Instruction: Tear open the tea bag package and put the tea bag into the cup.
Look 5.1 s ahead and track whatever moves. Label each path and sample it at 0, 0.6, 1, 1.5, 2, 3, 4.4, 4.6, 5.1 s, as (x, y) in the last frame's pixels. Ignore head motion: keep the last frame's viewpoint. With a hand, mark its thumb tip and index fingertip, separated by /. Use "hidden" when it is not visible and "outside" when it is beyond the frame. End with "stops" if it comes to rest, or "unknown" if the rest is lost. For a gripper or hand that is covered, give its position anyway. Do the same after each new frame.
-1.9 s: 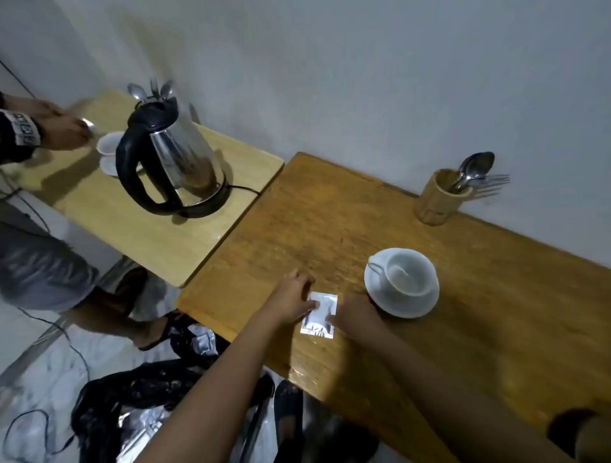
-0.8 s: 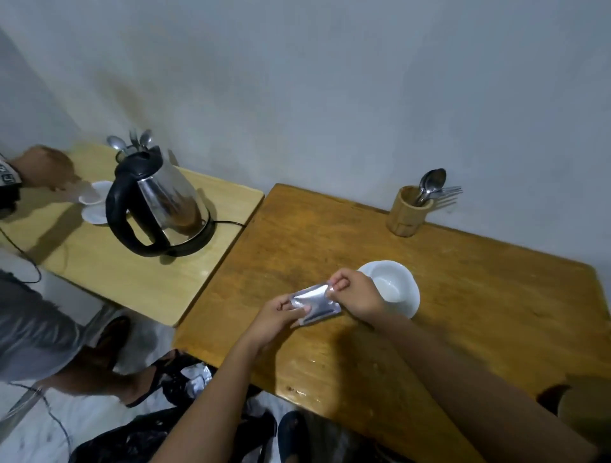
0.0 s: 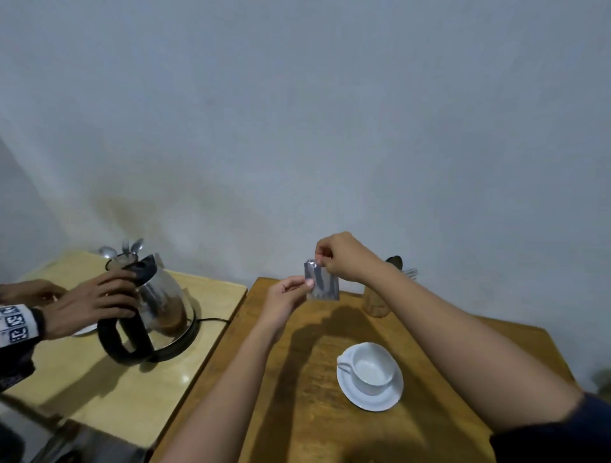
silver foil sachet: (323, 281) (322, 269) (316, 296) (311, 308) (307, 308) (268, 297) (289, 325) (323, 318) (402, 328)
narrow silver foil strip: hidden hidden hidden hidden hidden (270, 297) (287, 431) stops
left hand: (314, 285)/(316, 282) (313, 270)/(314, 267) (310, 286)/(313, 286) (308, 290)/(313, 291) (302, 288)/(310, 291) (267, 287)/(265, 290) (282, 314)/(285, 310) (317, 307)/(319, 302) (386, 324)/(381, 315)
right hand: (327, 258)/(319, 265) (326, 258)/(328, 258) (318, 271)/(316, 268) (318, 282)/(314, 283) (316, 283)/(309, 287) (282, 305)/(284, 313) (288, 370)/(293, 377) (315, 341)/(319, 342) (410, 334)/(410, 334)

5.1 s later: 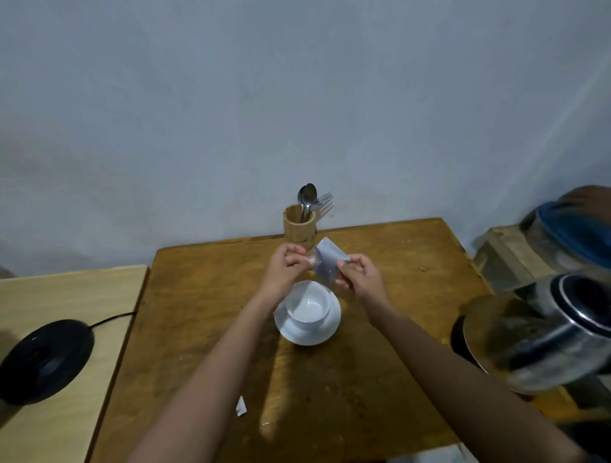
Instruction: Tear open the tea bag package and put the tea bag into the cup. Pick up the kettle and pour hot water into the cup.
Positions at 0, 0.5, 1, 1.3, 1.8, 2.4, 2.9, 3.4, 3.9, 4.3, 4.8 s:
silver foil sachet: (330, 260) (322, 292) (313, 283) (311, 294) (308, 292) (297, 285) (248, 334) (244, 393) (247, 400) (248, 395) (252, 401)
left hand: (313, 261)/(307, 253) (309, 283)/(315, 279) (300, 286)/(302, 286) (296, 298)/(301, 296) (295, 292)/(299, 293) (289, 289)/(292, 291) (235, 335)/(234, 333) (230, 391)/(229, 370) (240, 405)/(236, 377) (253, 411)/(236, 386) (265, 312)/(267, 315)
right hand: (339, 263)/(339, 262) (330, 285)/(333, 286) (316, 283)/(316, 282) (317, 285)/(317, 291) (313, 281)/(310, 285) (306, 283)/(305, 290) (251, 325)/(246, 317) (250, 388)/(247, 380) (261, 406)/(250, 382) (335, 417)/(328, 408) outside

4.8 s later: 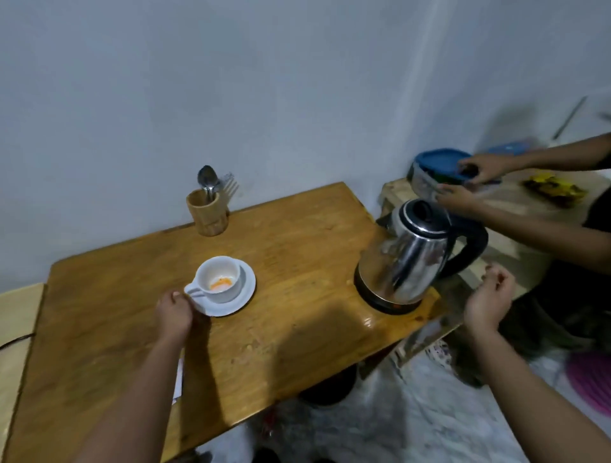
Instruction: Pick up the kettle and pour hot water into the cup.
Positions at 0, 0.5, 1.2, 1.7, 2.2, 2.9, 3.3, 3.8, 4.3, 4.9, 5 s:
steel electric kettle with black handle: (409, 258) (407, 259) (406, 259) (401, 246) (332, 230) (285, 245) (285, 245) (286, 245) (285, 248) stops
left hand: (175, 294)/(180, 298) (192, 287)/(193, 284) (196, 288)/(195, 287) (199, 287)/(199, 286) (196, 282)/(204, 283) stops
right hand: (493, 270)/(487, 266) (495, 230)/(476, 232) (483, 247)/(473, 254) (478, 227)/(467, 231) (399, 187)/(384, 204) (303, 179)/(312, 202) (298, 180)/(309, 197) (288, 181)/(301, 196) (279, 185)/(292, 200) (275, 186)/(287, 204) (276, 187)/(287, 204)

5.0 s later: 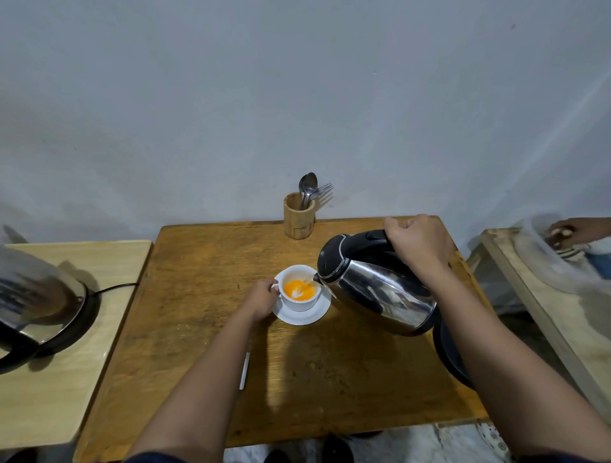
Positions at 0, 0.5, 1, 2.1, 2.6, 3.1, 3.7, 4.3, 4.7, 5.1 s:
steel electric kettle with black handle: (376, 284) (376, 286) (374, 285) (374, 285) (372, 285) (372, 286) (371, 287) (366, 290) (390, 291) (479, 299)
right hand: (394, 220)/(406, 243) (394, 224)/(407, 247) (390, 222)/(403, 246) (390, 223)/(402, 246) (385, 222)/(395, 245) (386, 222)/(396, 246) (387, 225)/(398, 249) (400, 230)/(405, 255) (468, 254)/(451, 270) (598, 320)/(572, 325)

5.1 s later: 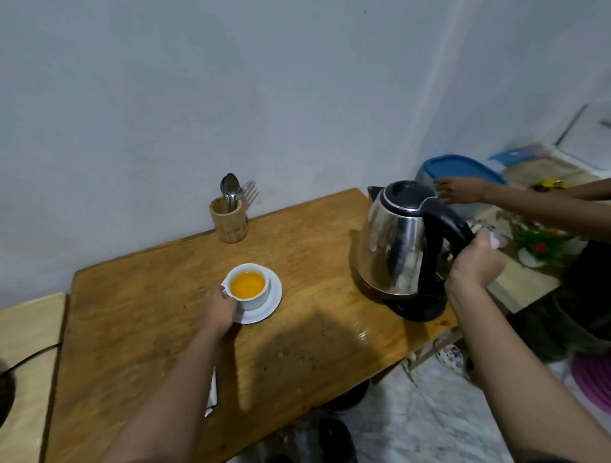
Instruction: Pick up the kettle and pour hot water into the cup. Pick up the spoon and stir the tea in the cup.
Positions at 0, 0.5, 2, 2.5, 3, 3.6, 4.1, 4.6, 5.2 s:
steel electric kettle with black handle: (399, 243) (439, 261) (412, 239) stops
metal spoon: (230, 198) (230, 198) (230, 198) (230, 198) (230, 198) (229, 199) (224, 170) (262, 248) (252, 254)
right hand: (479, 230)/(465, 240) (517, 269)/(505, 275) (487, 214)/(480, 211) (279, 216)/(273, 221) (234, 203)/(238, 206) (228, 203)/(232, 209) (226, 174)/(231, 178) (271, 236)/(272, 243) (247, 242)/(247, 244)

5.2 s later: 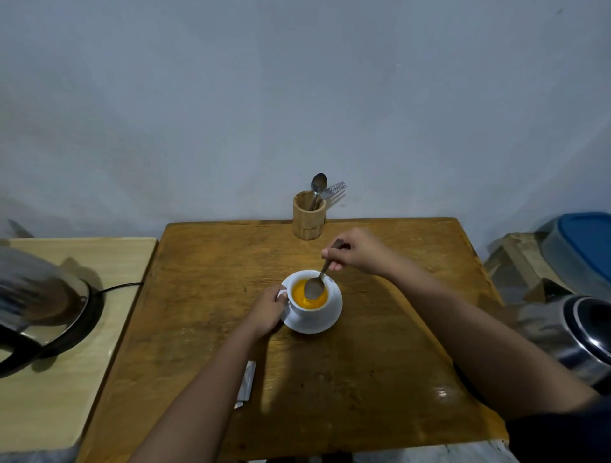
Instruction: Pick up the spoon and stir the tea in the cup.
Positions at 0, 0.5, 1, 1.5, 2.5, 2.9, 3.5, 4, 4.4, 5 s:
metal spoon: (325, 267) (312, 279) (316, 283) (313, 280) (310, 280) (310, 289) (317, 289) (308, 282) (312, 292) (312, 278)
right hand: (323, 253)/(322, 254) (307, 269)/(307, 275) (323, 259)/(321, 271) (313, 261)/(317, 274) (305, 270)/(306, 277) (304, 277)/(304, 284) (311, 279)/(312, 285) (304, 278)/(307, 283) (307, 282)/(311, 291) (309, 271)/(309, 274)

